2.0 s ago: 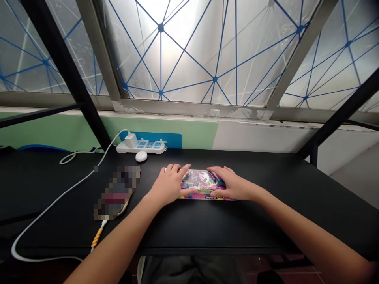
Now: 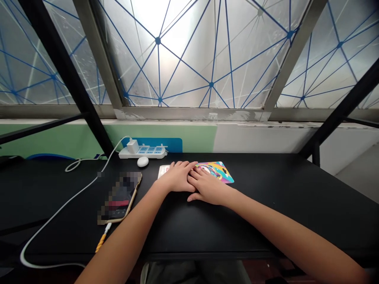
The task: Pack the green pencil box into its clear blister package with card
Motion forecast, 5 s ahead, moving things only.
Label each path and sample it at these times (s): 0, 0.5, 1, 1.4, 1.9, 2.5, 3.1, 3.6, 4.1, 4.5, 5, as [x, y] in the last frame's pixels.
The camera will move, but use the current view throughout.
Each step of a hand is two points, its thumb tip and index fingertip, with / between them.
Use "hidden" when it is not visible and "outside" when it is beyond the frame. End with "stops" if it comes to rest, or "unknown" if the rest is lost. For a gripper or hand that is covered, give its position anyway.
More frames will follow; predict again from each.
green pencil box with cartoon lids: hidden hidden hidden hidden [187, 175] [183, 172] [186, 167] [185, 169] [189, 171] [192, 169] [196, 200]
clear plastic blister tray: hidden hidden hidden hidden [189, 176] [182, 172] [189, 166] [188, 169] [192, 171] [186, 162] [186, 162]
colorful printed backing card: [196, 174] [190, 174] [193, 177] [196, 177] [226, 180] [242, 179] [191, 191] [196, 203] stops
left hand: [194, 190]/[197, 163] [190, 192]/[192, 166] [166, 162]/[166, 164] [170, 162]/[171, 162] [169, 162]/[165, 157] [185, 166]/[181, 160] [189, 160]/[185, 158] [187, 163]/[186, 162] [191, 170]/[184, 165] [186, 167]/[182, 158] [176, 211]/[176, 194]
right hand: [188, 202]/[184, 176] [204, 195]/[197, 172] [189, 188]/[200, 176] [173, 200]/[169, 177] [204, 191]/[199, 174] [229, 179]/[217, 169] [172, 208]/[166, 196] [196, 167]/[196, 164] [200, 174]/[202, 165] [203, 169]/[204, 162] [226, 209]/[216, 202]

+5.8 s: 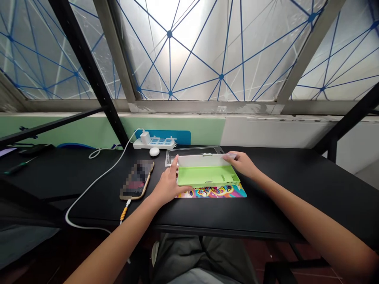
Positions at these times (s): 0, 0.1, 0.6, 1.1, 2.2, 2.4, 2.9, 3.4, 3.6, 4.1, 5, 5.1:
green pencil box with cartoon lids: [207, 174] [208, 173] [207, 170] [203, 171] [205, 170] [206, 172] [206, 172] [205, 170] [205, 171] [199, 145] [192, 154] [192, 153]
left hand: [191, 187]/[178, 155] [191, 187]/[178, 155] [187, 173]/[184, 167] [192, 181]/[183, 161] [193, 185]/[181, 157] [189, 181]/[188, 167] [185, 177]/[184, 163] [179, 168]/[176, 156] [190, 182]/[180, 156] [186, 150]/[181, 138] [196, 151]/[195, 146] [197, 149]/[193, 143]
right hand: [223, 158]/[224, 161] [224, 156]/[224, 158] [226, 176]/[222, 164] [219, 167]/[218, 163] [204, 157]/[204, 159] [209, 161]/[209, 163] [233, 193]/[228, 164] [231, 172]/[229, 164] [227, 181]/[228, 161] [218, 152]/[219, 142] [204, 171]/[202, 165] [200, 176]/[202, 172]

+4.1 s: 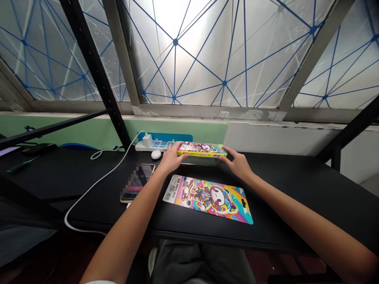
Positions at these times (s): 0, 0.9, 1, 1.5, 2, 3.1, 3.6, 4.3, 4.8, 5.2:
green pencil box with cartoon lids: [202, 149] [194, 158] [194, 157] [192, 159] [193, 165] [193, 165] [195, 167] [216, 172] hidden hidden
clear plastic blister tray: [196, 159] [196, 159] [197, 157] [194, 159] [193, 165] [195, 166] [196, 167] [216, 172] hidden hidden
colorful printed backing card: [207, 198] [207, 198] [209, 193] [217, 186] [246, 173] [258, 172] [254, 172] [252, 172] [217, 170] [218, 169]
left hand: [189, 154]/[183, 141] [199, 155]/[198, 150] [200, 154]/[196, 147] [197, 156]/[195, 150] [208, 163]/[207, 158] [209, 166]/[209, 159] [212, 166]/[211, 161] [190, 142]/[196, 152] [182, 141]/[196, 150] [191, 162]/[196, 152]
right hand: [221, 157]/[222, 147] [207, 175]/[204, 170] [202, 181]/[204, 177] [211, 174]/[216, 174] [235, 163]/[238, 168] [236, 162]/[240, 167] [232, 160]/[235, 165] [238, 166]/[239, 166] [198, 164]/[200, 160] [228, 163]/[229, 164]

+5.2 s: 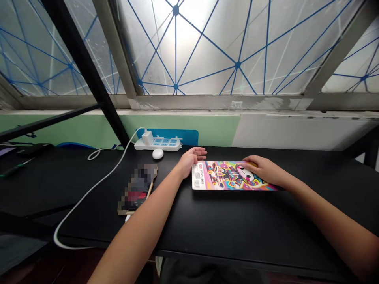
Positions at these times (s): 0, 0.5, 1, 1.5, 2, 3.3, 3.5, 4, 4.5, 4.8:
green pencil box with cartoon lids: hidden hidden hidden [221, 159] [222, 170] [235, 163] [234, 166] hidden hidden hidden
clear plastic blister tray: hidden hidden hidden [221, 160] [222, 171] [235, 163] [234, 165] hidden hidden hidden
colorful printed backing card: [236, 176] [231, 173] [232, 167] [223, 166] [222, 179] [236, 161] [233, 159] [224, 168] [223, 168] [227, 166]
left hand: [198, 163]/[204, 151] [201, 156]/[199, 149] [196, 142]/[203, 150] [172, 133]/[189, 146] [216, 168]/[212, 161] [224, 175]/[229, 155] [230, 169]/[229, 154] [234, 177]/[227, 168] [190, 152]/[188, 155] [194, 152]/[193, 153]
right hand: [242, 163]/[242, 164] [251, 162]/[254, 167] [257, 158]/[262, 157] [247, 168]/[247, 155] [245, 184]/[238, 165] [250, 170]/[256, 149] [248, 172]/[252, 162] [239, 179]/[234, 167] [234, 185]/[228, 166] [219, 186]/[213, 167]

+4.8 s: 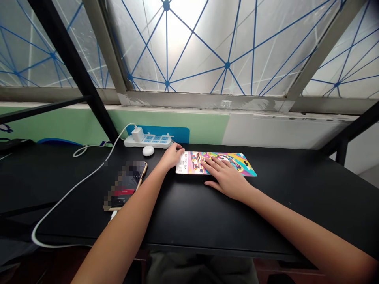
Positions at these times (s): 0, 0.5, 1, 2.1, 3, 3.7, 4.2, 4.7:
green pencil box with cartoon lids: hidden hidden [199, 163] [187, 156] [199, 160] [200, 159] [197, 156] [207, 184]
clear plastic blister tray: hidden hidden [200, 164] [188, 157] [202, 160] [202, 159] [198, 159] [198, 159]
colorful printed backing card: [215, 163] [216, 161] [245, 166] [258, 169] [212, 186] [207, 178] stops
left hand: [184, 149]/[183, 150] [180, 148]/[180, 146] [181, 149]/[177, 144] [191, 155]/[187, 147] [199, 157]/[195, 150] [201, 157]/[197, 154] [195, 158]/[184, 151] [184, 190]/[190, 177]
right hand: [206, 182]/[201, 163] [186, 180]/[185, 160] [216, 174]/[213, 160] [243, 170]/[229, 159] [180, 197]/[178, 185] [206, 165]/[207, 154] [205, 164]/[208, 151] [235, 189]/[223, 181]

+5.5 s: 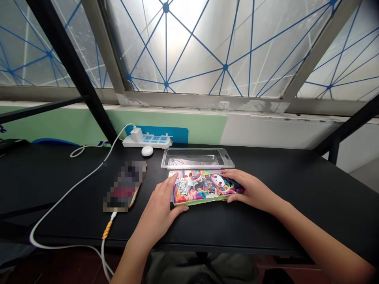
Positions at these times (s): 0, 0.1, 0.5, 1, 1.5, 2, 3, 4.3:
green pencil box with cartoon lids: [207, 188] [207, 186] [213, 191] [207, 184] [208, 185] [206, 187] [200, 185] [202, 188]
left hand: [183, 203]/[180, 173] [183, 202]/[177, 171] [183, 204]/[174, 171] [178, 199]/[177, 180] [182, 196]/[179, 174] [183, 193]/[179, 180] [184, 197]/[169, 168] [175, 190]/[169, 171]
right hand: [227, 199]/[221, 176] [229, 196]/[221, 174] [236, 166]/[231, 167] [235, 193]/[229, 173] [233, 199]/[227, 171] [239, 181]/[231, 181] [199, 178]/[198, 175] [221, 234]/[210, 203]

